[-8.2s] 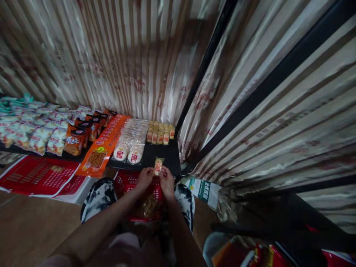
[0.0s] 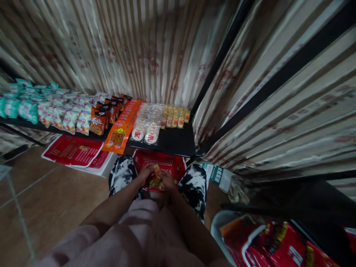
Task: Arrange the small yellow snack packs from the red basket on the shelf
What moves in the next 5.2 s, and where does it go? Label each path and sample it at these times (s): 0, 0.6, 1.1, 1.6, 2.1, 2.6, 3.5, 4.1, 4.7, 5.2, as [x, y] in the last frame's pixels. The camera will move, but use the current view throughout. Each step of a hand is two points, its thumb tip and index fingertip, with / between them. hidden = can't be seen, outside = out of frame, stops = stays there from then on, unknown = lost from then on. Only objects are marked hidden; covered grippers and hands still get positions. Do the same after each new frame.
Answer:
small yellow snack pack: [157, 171] [163, 165] [171, 152] [172, 140] [171, 136] [171, 129] [170, 125] stops
left hand: [156, 169]/[154, 165] [162, 164]/[163, 160] [166, 157]/[167, 153] [167, 150]/[169, 144] [168, 142]/[169, 139] [170, 136]/[171, 133] [170, 131]/[171, 129] stops
right hand: [158, 172]/[159, 170] [164, 170]/[162, 167] [171, 157]/[170, 154] [173, 144]/[172, 142] [172, 141]/[172, 138] [172, 134]/[173, 132] [171, 131]/[172, 130] stops

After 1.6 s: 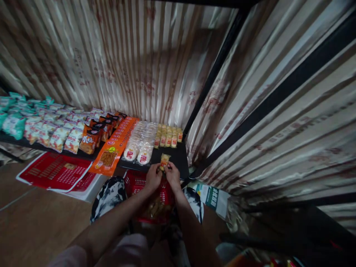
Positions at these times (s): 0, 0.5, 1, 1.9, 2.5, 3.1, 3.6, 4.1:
small yellow snack pack: [164, 162] [163, 156] [163, 149] [163, 144] stops
left hand: [159, 172]/[162, 165] [160, 164]/[162, 159] [162, 156]/[164, 153] [162, 151]/[164, 149] [163, 152]/[165, 149] [162, 152]/[163, 149] [162, 152]/[163, 150] [162, 154]/[164, 153]
right hand: [165, 166]/[165, 163] [165, 162]/[165, 158] [164, 155]/[166, 152] [164, 151]/[164, 149] stops

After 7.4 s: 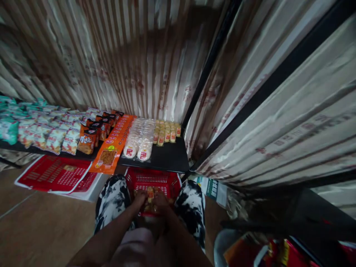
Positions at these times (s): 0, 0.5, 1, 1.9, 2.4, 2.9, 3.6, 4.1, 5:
small yellow snack pack: [150, 194] [152, 190] [157, 182] [164, 166] [168, 158] [169, 153] [169, 146] [169, 143] [168, 142]

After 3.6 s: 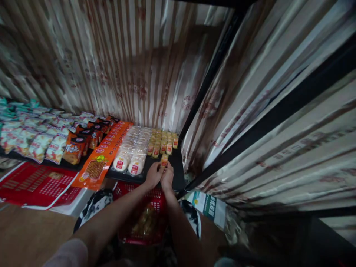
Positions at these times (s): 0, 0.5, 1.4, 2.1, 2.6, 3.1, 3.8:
small yellow snack pack: [164, 159] [164, 155] [163, 154] stops
left hand: [162, 167]/[163, 164] [162, 163]/[165, 160] [161, 162]/[163, 157] [164, 162]/[167, 157] [161, 162]/[165, 159] stops
right hand: [163, 168]/[166, 161] [165, 163]/[168, 156] [163, 163]/[164, 155] [162, 163]/[162, 155] [163, 163]/[164, 155] [170, 152]/[172, 144] [167, 158]/[168, 152]

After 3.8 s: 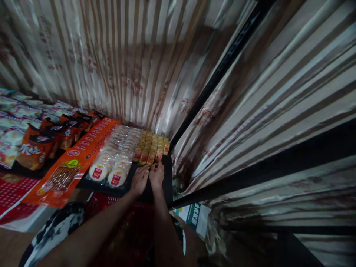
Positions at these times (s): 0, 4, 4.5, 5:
left hand: [146, 171]/[151, 168] [115, 240]/[117, 243] [109, 241]/[115, 240] [109, 236]/[118, 227]

